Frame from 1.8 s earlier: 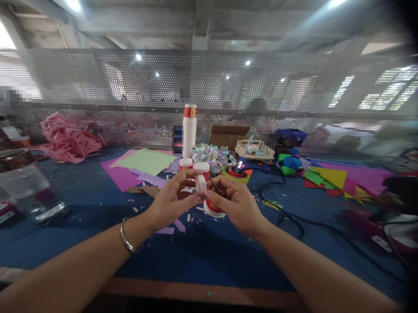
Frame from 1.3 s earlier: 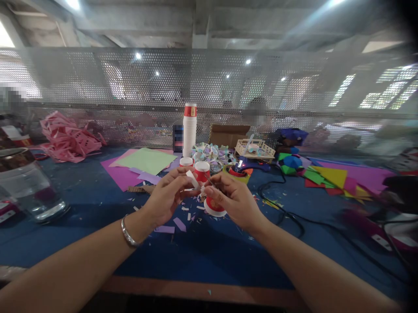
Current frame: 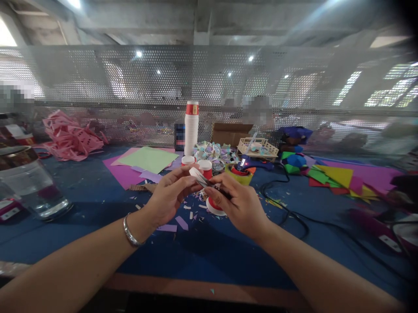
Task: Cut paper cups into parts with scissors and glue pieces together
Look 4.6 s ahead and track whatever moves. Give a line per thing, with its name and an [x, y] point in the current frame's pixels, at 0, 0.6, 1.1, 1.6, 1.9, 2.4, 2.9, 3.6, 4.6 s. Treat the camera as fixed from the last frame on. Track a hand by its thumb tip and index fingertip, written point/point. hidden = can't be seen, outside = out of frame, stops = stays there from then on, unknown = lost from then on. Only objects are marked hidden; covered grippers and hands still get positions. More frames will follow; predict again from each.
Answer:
left hand: [197, 176]/[200, 167] [199, 176]/[201, 169] [199, 178]/[201, 173] [200, 180]/[202, 171] [201, 180]/[201, 171] [201, 181]/[201, 173] [202, 182]/[201, 172] [202, 185]/[199, 171] [202, 179]/[201, 169]
right hand: [206, 191]/[211, 189] [209, 189]/[215, 195] [209, 189]/[215, 197] [209, 190]/[214, 197] [209, 189]/[215, 197] [209, 189]/[216, 197] [209, 190]/[215, 198] [208, 191]/[215, 199] [210, 188]/[214, 195]

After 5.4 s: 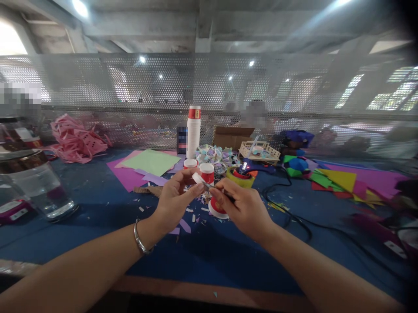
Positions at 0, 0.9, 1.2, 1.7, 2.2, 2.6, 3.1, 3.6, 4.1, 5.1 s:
white paper cup bottom: [199, 180] [198, 181] [199, 182] [199, 182] [199, 183] [201, 184] [202, 184] [203, 188] [184, 173] [185, 177]
small scissors: [209, 186] [208, 187] [208, 187] [209, 187] [208, 187] [210, 188] [223, 180] [227, 178] [219, 195] [281, 139]
red and white paper cup without bottom: [218, 208] [218, 208] [218, 208] [218, 208] [218, 208] [218, 208] [218, 208] [218, 208] [221, 206] [261, 147]
left hand: [205, 185]/[202, 171] [206, 187]/[203, 175] [207, 189]/[203, 175] [208, 190]/[203, 177] [210, 191]/[203, 179] [211, 194]/[203, 178] [198, 185]/[205, 172] [200, 187]/[208, 175] [179, 169]/[186, 164] [184, 170]/[189, 168]
right hand: [213, 191]/[218, 200] [212, 192]/[217, 201] [212, 192]/[217, 200] [212, 192]/[217, 200] [211, 191]/[216, 200] [212, 191]/[216, 200] [217, 179]/[221, 186] [219, 180]/[222, 186] [213, 199]/[223, 202] [271, 145]/[274, 145]

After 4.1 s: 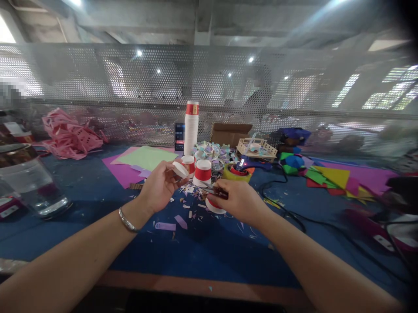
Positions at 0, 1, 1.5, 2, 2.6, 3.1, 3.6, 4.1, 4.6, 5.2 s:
white paper cup bottom: [180, 170] [182, 173] [187, 178] [193, 179] [200, 183] [206, 189] [208, 189] [205, 189] [207, 194] [207, 194]
small scissors: [216, 191] [278, 135] [265, 152] [247, 161] [214, 179] [216, 180] [217, 181] [219, 181] [224, 180] [225, 183]
red and white paper cup without bottom: [216, 203] [259, 143] [257, 174] stops
left hand: [175, 165]/[182, 161] [180, 167]/[185, 164] [186, 172]/[191, 168] [192, 179]/[198, 167] [200, 191]/[197, 172] [210, 200]/[203, 177] [209, 200]/[203, 178] [204, 197]/[202, 177] [200, 198]/[207, 181] [198, 194]/[207, 181]
right hand: [209, 196]/[219, 199] [268, 141]/[271, 141] [260, 153]/[267, 158] unknown

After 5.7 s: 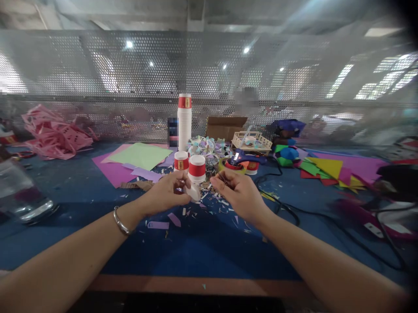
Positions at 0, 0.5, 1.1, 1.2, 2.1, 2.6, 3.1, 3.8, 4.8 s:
small scissors: [218, 179] [219, 180] [224, 177] [226, 178] [201, 202] [199, 201] [203, 182] [205, 180] [202, 184]
red and white paper cup: [182, 163] [182, 163] [182, 160] [182, 160] [177, 161] [183, 138] [195, 160] [200, 159] [194, 161]
left hand: [192, 200]/[190, 188] [178, 193]/[182, 190] [185, 161]/[183, 150] [183, 159]/[181, 151] [182, 160]/[176, 150] [176, 138]/[172, 142] [194, 170]/[186, 156] [198, 179]/[184, 162] [195, 185]/[184, 165]
right hand: [211, 178]/[217, 188] [210, 182]/[215, 187] [214, 177]/[219, 184] [214, 177]/[220, 184] [197, 210]/[196, 206] [197, 208]/[195, 203] [202, 188]/[203, 189] [205, 184]/[206, 196] [204, 185]/[205, 201]

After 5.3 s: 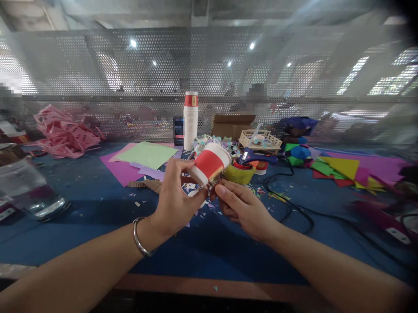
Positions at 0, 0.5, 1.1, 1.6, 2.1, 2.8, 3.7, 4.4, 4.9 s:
red and white paper cup: [210, 164] [217, 165] [216, 167] [217, 166] [218, 166] [221, 166] [222, 164] stops
left hand: [210, 188]/[199, 168] [215, 186]/[199, 169] [213, 182]/[198, 174] [214, 184]/[201, 175] [214, 183]/[201, 173] [215, 183]/[203, 170] [214, 181]/[205, 169] [216, 189]/[211, 168] [213, 177]/[205, 168]
right hand: [215, 184]/[217, 202] [220, 177]/[217, 195] [219, 177]/[219, 198] [220, 178]/[224, 202] [220, 179]/[223, 202] [221, 181]/[226, 205] [222, 183]/[230, 208] [224, 183]/[230, 206] [223, 182]/[228, 204]

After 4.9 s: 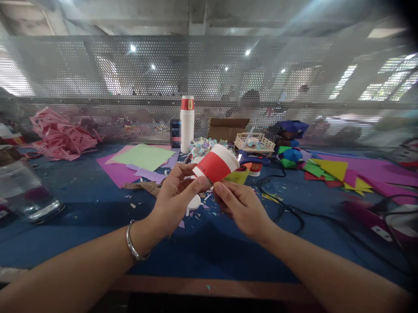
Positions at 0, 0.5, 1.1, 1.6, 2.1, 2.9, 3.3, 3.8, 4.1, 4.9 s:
left hand: [205, 178]/[198, 169] [207, 183]/[199, 170] [209, 186]/[202, 172] [209, 184]/[199, 167] [207, 183]/[199, 173] [205, 187]/[201, 171] [208, 189]/[201, 174] [209, 185]/[200, 175] [206, 178]/[200, 166] [205, 179]/[203, 170]

